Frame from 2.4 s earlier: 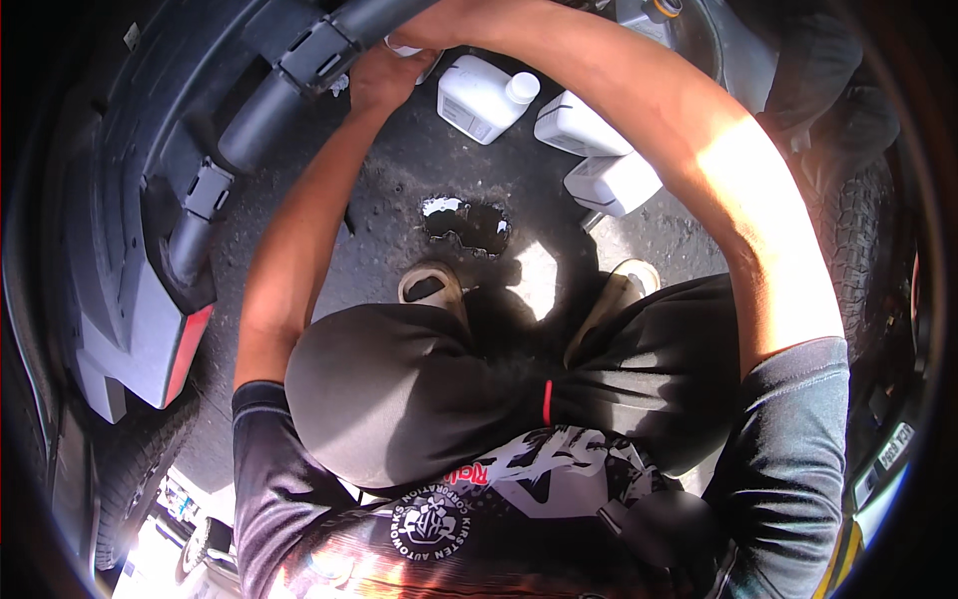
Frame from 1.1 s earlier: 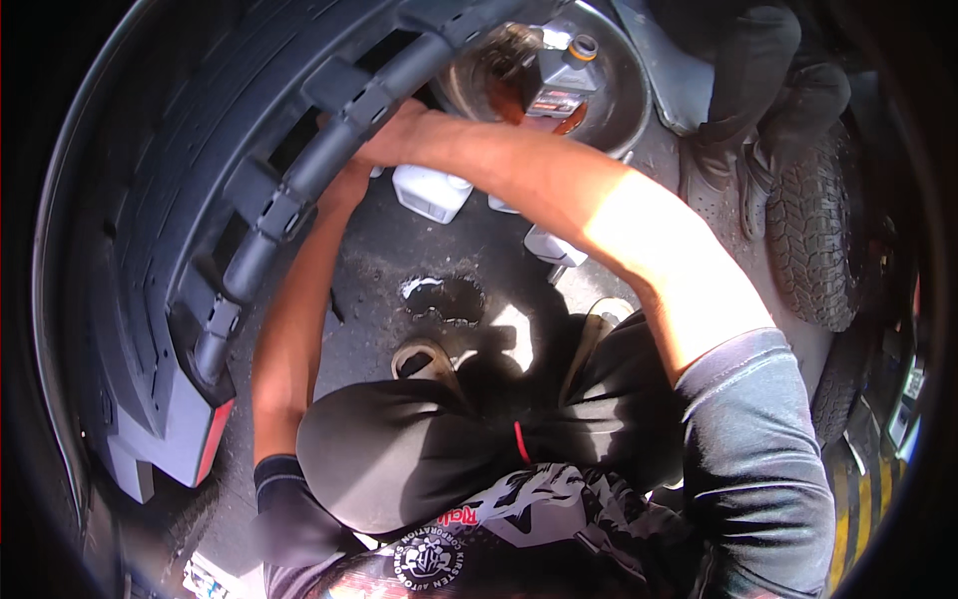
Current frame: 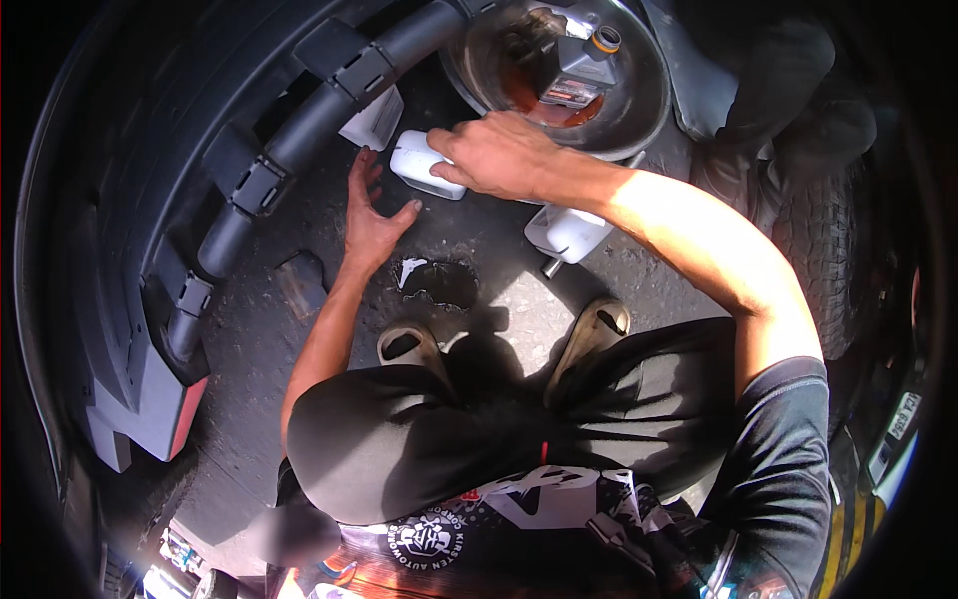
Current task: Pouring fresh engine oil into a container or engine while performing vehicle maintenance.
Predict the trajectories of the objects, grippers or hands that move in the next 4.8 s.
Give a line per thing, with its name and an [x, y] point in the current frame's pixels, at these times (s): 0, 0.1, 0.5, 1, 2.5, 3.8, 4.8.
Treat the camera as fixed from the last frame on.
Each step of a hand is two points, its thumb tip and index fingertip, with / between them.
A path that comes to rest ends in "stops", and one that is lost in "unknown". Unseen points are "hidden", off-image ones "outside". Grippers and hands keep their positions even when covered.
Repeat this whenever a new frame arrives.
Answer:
white plastic oil bottle: [428, 163] [442, 175] [448, 234] [407, 341] [409, 292] [423, 249] [408, 247]
left hand: [415, 203]/[359, 150] [431, 209]/[387, 133] [432, 258]/[404, 214] [348, 273]/[356, 225] [380, 279]/[410, 219] [438, 266]/[411, 218] [417, 262]/[403, 203]
right hand: [440, 167]/[449, 143] [447, 181]/[450, 154] [449, 162]/[480, 174] [337, 316]/[370, 288] [418, 178]/[453, 183] [475, 141]/[502, 165] [464, 143]/[498, 158]

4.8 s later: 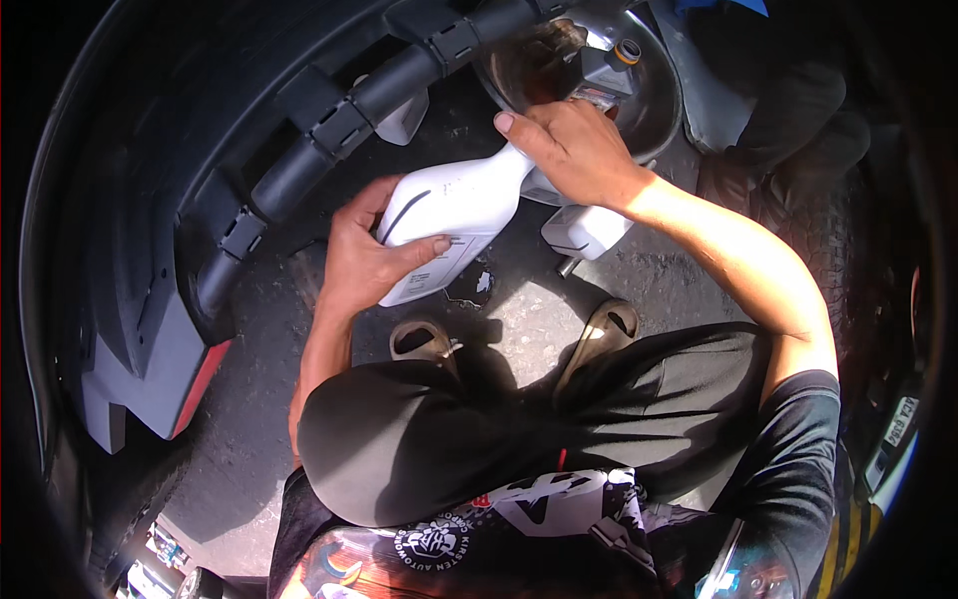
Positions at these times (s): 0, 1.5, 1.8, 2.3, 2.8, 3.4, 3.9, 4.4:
white plastic oil bottle: [448, 222] [452, 170] [461, 168] [470, 164] [468, 170] [463, 174] [471, 172] [476, 176]
white bottle cap: hidden hidden hidden [485, 119] [525, 133] hidden hidden hidden
left hand: [448, 242]/[435, 186] [446, 198]/[428, 152] [446, 193]/[433, 145] [466, 187]/[454, 132] [482, 146]/[477, 121] [477, 137]/[491, 138] [490, 139]/[504, 147] [494, 135]/[503, 150]
right hand: [505, 128]/[530, 148] [476, 145]/[485, 122] [487, 157]/[474, 125] [503, 144]/[478, 133] [525, 146]/[511, 134] [474, 167]/[480, 149] [467, 177]/[464, 171] [464, 191]/[477, 178]

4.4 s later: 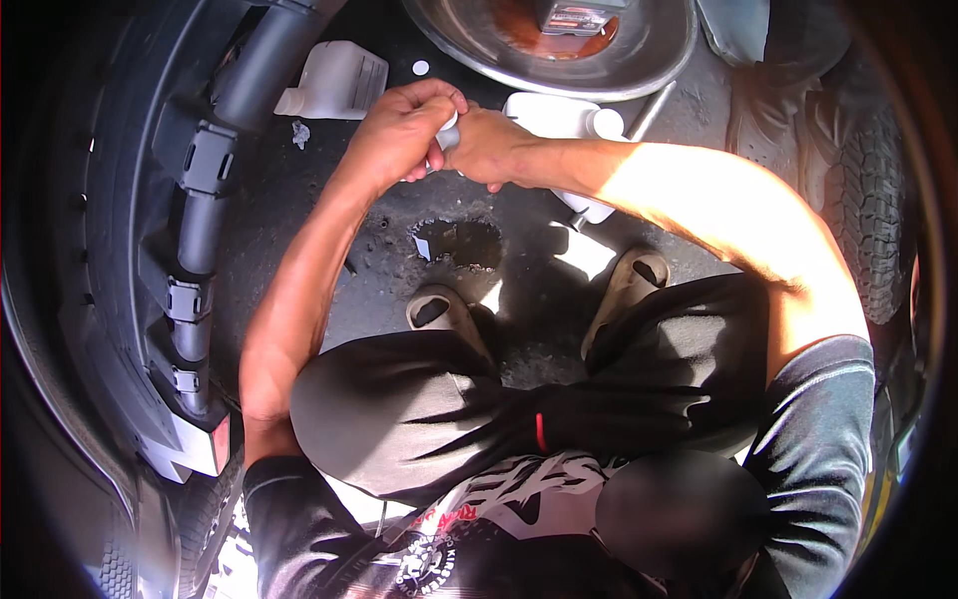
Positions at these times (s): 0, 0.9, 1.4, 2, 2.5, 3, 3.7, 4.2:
left hand: [444, 101]/[463, 114] [445, 97]/[469, 106] [446, 97]/[465, 112] [456, 88]/[474, 100] [446, 93]/[474, 96] [457, 92]/[474, 102] [454, 106]/[474, 102] [410, 85]/[421, 55]
right hand: [436, 164]/[455, 139] [441, 162]/[451, 127] [443, 163]/[464, 125] [441, 152]/[467, 111] [449, 158]/[461, 137] [349, 37]/[352, 23] [413, 36]/[437, 35] [465, 116]/[447, 89]

